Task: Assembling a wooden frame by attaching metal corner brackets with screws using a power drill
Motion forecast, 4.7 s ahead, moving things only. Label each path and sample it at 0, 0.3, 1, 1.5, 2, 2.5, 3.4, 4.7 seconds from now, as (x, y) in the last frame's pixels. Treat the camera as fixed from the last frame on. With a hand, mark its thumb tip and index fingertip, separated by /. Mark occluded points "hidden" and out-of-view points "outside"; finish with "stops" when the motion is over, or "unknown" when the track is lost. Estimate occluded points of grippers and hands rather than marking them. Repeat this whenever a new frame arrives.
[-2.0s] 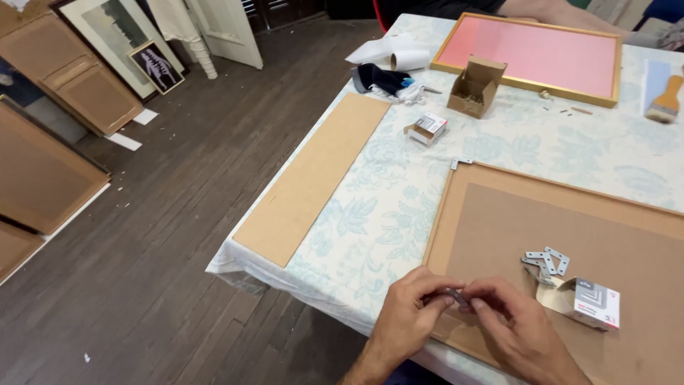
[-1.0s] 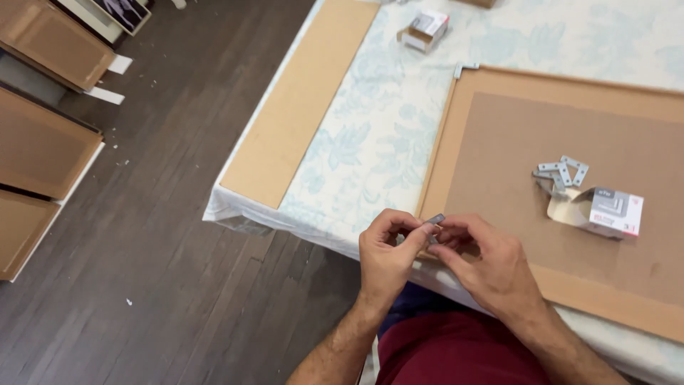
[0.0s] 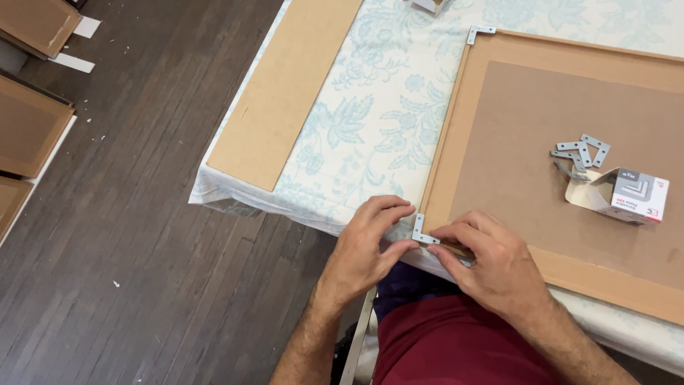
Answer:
left hand: (417, 243)/(413, 208) (416, 240)/(412, 212) (418, 240)/(414, 223) (417, 238)/(413, 223) (421, 246)/(414, 217) (564, 220)/(573, 207) outside (518, 209)/(525, 205)
right hand: (432, 248)/(433, 236) (435, 246)/(439, 241) (432, 245)/(436, 238) (431, 245)/(435, 238) (477, 240)/(474, 224) outside unknown

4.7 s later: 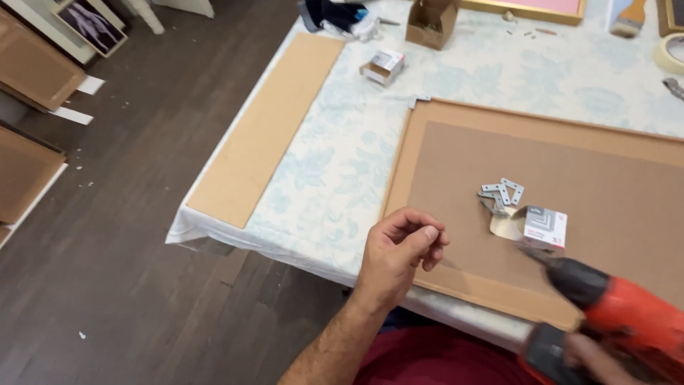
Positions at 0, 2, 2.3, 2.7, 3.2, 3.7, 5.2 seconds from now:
orange and black power drill: hidden hidden (530, 296) (444, 262) (425, 254) (421, 253) (414, 253)
small screw: hidden hidden (434, 281) (381, 275) hidden hidden hidden
left hand: (433, 229)/(438, 226) (367, 276)/(373, 268) (365, 272)/(370, 262) (357, 275)/(369, 262) (353, 278)/(370, 264) (354, 278)/(369, 265) (359, 278)/(369, 266)

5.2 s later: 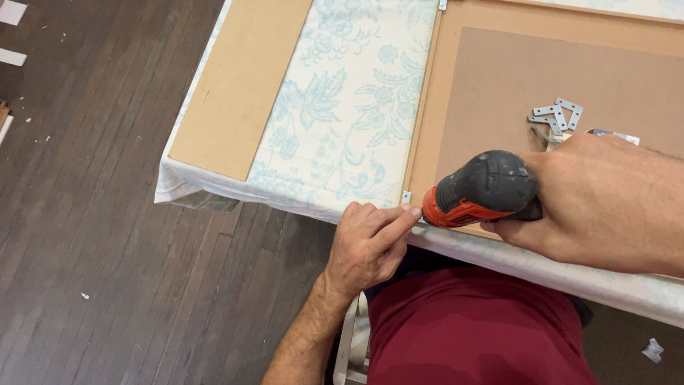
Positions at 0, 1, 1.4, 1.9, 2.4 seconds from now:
left hand: (399, 224)/(418, 211) (405, 218)/(420, 206) (416, 219)/(420, 208) (423, 223)/(408, 206) (424, 224)/(405, 207)
right hand: (488, 225)/(522, 202) (496, 217)/(538, 210) stops

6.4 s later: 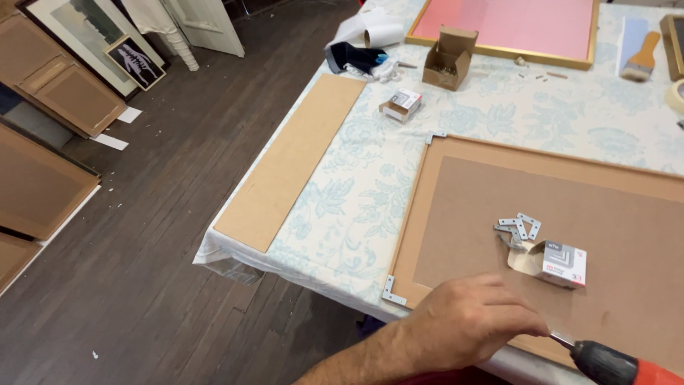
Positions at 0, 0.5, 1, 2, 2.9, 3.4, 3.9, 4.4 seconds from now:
orange and black power drill: hidden hidden (506, 310) (436, 283) (422, 278) (404, 268) (409, 264) (413, 264)
small screw: (548, 335) (462, 302) (409, 282) (373, 279) (370, 279) hidden hidden hidden
left hand: (535, 326)/(545, 330) (438, 312)/(443, 294) (374, 296)/(372, 266) (367, 300)/(371, 270) (367, 299)/(368, 269) (367, 298)/(371, 270) (365, 299)/(362, 278) (363, 290)/(365, 289)

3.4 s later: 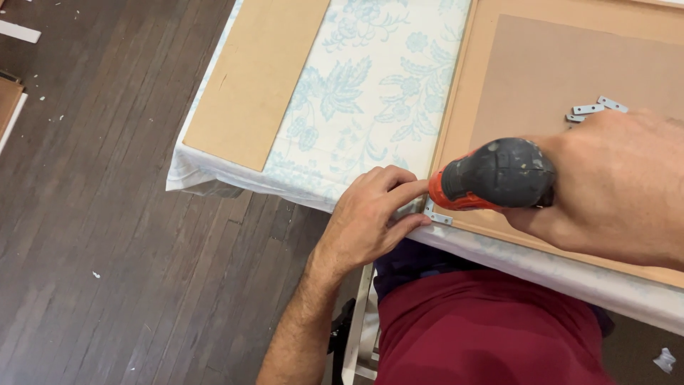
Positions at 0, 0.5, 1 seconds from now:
orange and black power drill: (489, 179) (493, 173) (503, 173)
left hand: (430, 220)/(435, 183) (431, 222)/(424, 195) (424, 210)/(427, 209)
right hand: (509, 200)/(493, 168) (510, 203)/(544, 186) (506, 203)/(520, 175)

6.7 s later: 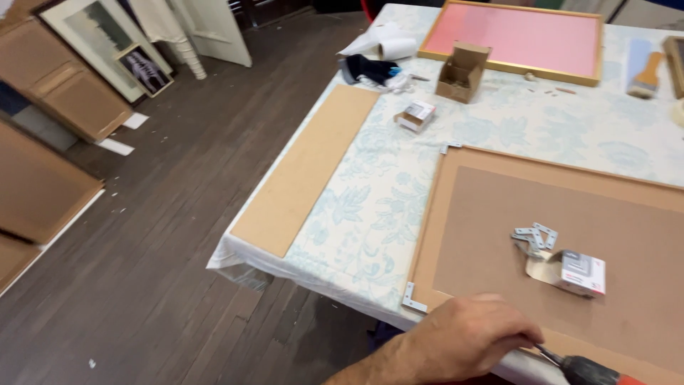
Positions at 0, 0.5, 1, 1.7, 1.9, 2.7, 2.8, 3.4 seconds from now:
orange and black power drill: hidden hidden (556, 290) (431, 270) stops
small screw: (537, 346) (506, 343) (455, 290) (388, 299) stops
left hand: (531, 341)/(537, 339) (494, 342)/(499, 336) (401, 304)/(396, 282) (391, 304)/(401, 285) stops

